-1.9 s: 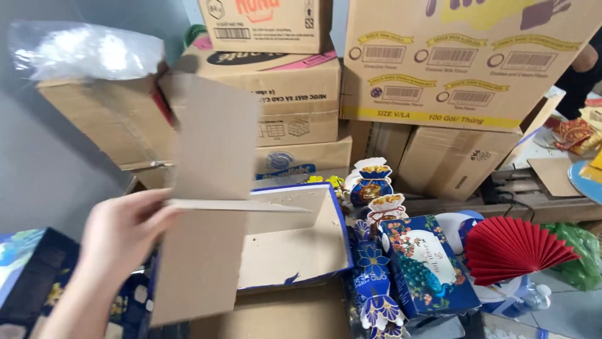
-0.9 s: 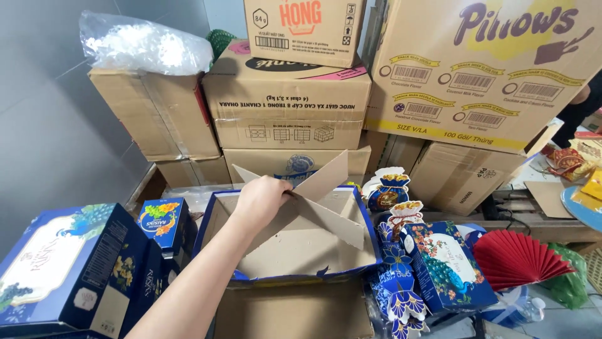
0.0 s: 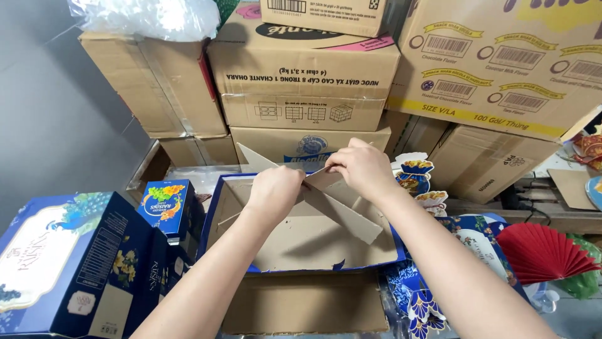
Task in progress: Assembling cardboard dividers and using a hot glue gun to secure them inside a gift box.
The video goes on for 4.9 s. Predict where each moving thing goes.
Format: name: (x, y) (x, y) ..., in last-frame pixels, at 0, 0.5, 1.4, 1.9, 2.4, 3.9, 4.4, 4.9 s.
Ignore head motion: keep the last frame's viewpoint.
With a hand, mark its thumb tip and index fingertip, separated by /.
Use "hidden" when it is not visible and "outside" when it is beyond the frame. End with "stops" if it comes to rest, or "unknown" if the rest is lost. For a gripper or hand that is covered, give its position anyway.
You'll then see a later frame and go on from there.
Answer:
cross-shaped cardboard divider: (307, 190) (310, 208) (304, 224) (305, 227) (305, 229) (297, 227) (297, 237) (297, 237)
open blue gift box: (301, 226) (301, 226) (301, 226) (301, 226) (301, 226) (301, 226) (315, 229) (314, 228)
left hand: (296, 188)/(294, 188) (295, 199)/(296, 203) (295, 219)/(296, 225) (293, 224)/(294, 228) (291, 227)/(292, 232) (254, 196)/(256, 190) (215, 215)/(214, 209) (216, 211)/(214, 207)
right hand: (329, 168)/(332, 171) (333, 185)/(335, 185) (319, 203)/(318, 204) (320, 209)/(321, 209) (333, 203)/(332, 200) (331, 203)/(319, 196) (272, 216)/(270, 213) (272, 216)/(271, 214)

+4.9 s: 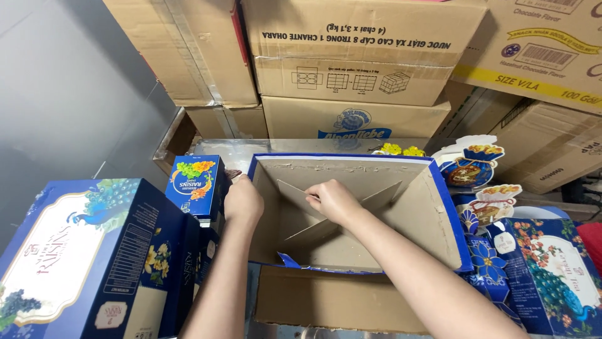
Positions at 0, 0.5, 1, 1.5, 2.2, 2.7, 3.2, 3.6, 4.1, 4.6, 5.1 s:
cross-shaped cardboard divider: (337, 226) (338, 228) (338, 228) (338, 228) (338, 228) (338, 228) (338, 228) (342, 274) (343, 273) (343, 268) (354, 273)
open blue gift box: (353, 215) (348, 219) (344, 226) (342, 217) (337, 240) (347, 273) (349, 278) (350, 276) (351, 275) (348, 275) (346, 280)
left hand: (248, 190)/(246, 186) (311, 256)/(310, 247) (294, 287)/(313, 277) outside/(337, 325) outside/(332, 308) outside outside/(254, 337) outside outside outside/(253, 334) (340, 289)/(357, 255)
right hand: (309, 200)/(307, 198) (329, 252)/(338, 241) (374, 285)/(365, 279) (368, 256)/(372, 263) (380, 295)/(375, 303) outside outside/(363, 321) (290, 317)/(275, 302) (285, 313)/(282, 312) (297, 310)/(288, 286) (414, 309)/(412, 295)

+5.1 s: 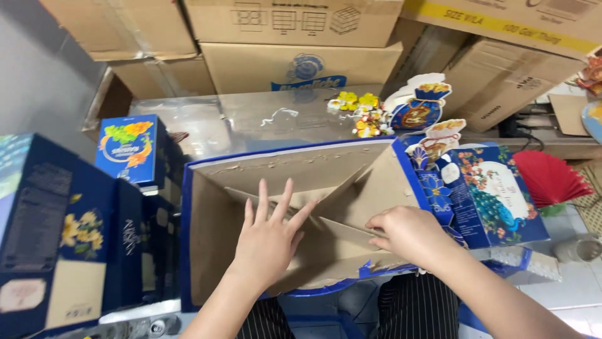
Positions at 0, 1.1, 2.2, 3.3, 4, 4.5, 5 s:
cross-shaped cardboard divider: (315, 218) (310, 222) (305, 235) (309, 228) (312, 248) (312, 245) (315, 254)
left hand: (302, 234)/(315, 199) (296, 243)/(290, 203) (300, 242)/(292, 204) (238, 185)/(240, 192) (261, 250)/(265, 252) (257, 246)/(263, 249) (285, 249)/(277, 240)
right hand: (373, 242)/(370, 231) (334, 207)/(330, 178) (332, 211)/(333, 182) (351, 172)/(357, 181) (356, 243)/(359, 234) (358, 240)/(363, 238) (345, 236)/(345, 230)

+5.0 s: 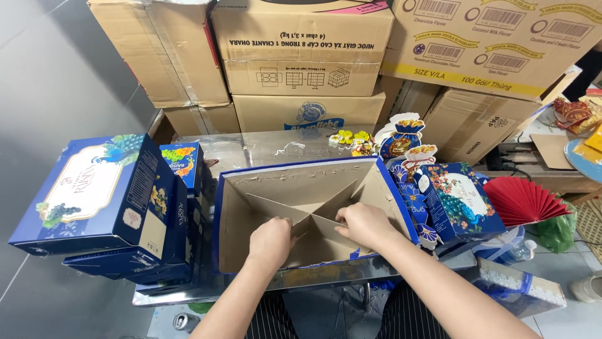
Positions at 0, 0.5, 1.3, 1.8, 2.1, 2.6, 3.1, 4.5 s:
open blue gift box: (310, 218) (310, 218) (310, 218) (310, 218) (310, 218) (310, 206) (309, 200) (308, 209)
left hand: (292, 240)/(286, 233) (285, 216)/(272, 205) (314, 201)/(308, 209) (314, 202)/(308, 210) (304, 210)/(300, 217) (278, 252)/(281, 237) (244, 313)/(253, 303) (320, 234)/(302, 208)
right hand: (338, 229)/(339, 225) (342, 201)/(341, 196) (314, 198)/(315, 193) (316, 199)/(316, 197) (324, 208)/(323, 202) (339, 233)/(342, 238) (330, 218)/(332, 224) (331, 281)/(322, 253)

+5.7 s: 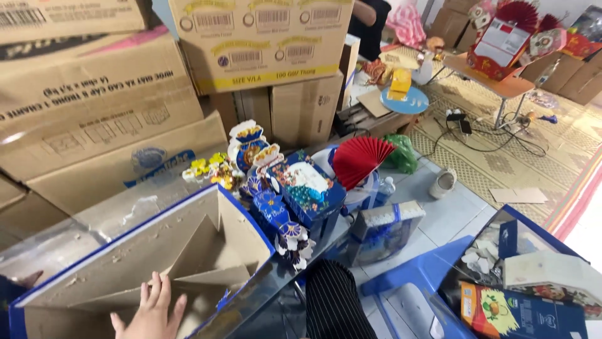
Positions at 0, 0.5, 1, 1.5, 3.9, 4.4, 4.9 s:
left hand: (185, 296)/(169, 276) (182, 295)/(170, 274) (191, 304)/(173, 285) (191, 321)/(176, 300) unknown

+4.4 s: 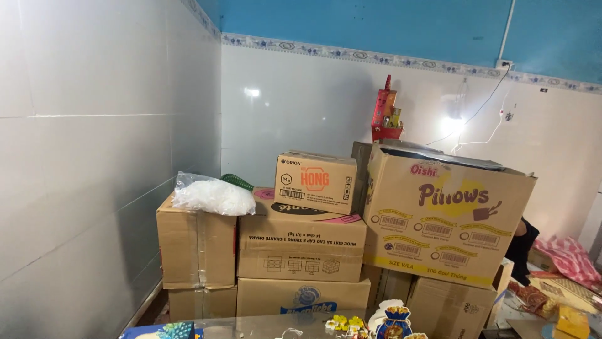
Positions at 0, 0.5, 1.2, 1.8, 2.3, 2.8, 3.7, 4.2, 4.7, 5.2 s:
open blue gift box: outside outside outside outside (315, 338) (317, 337) outside outside outside outside

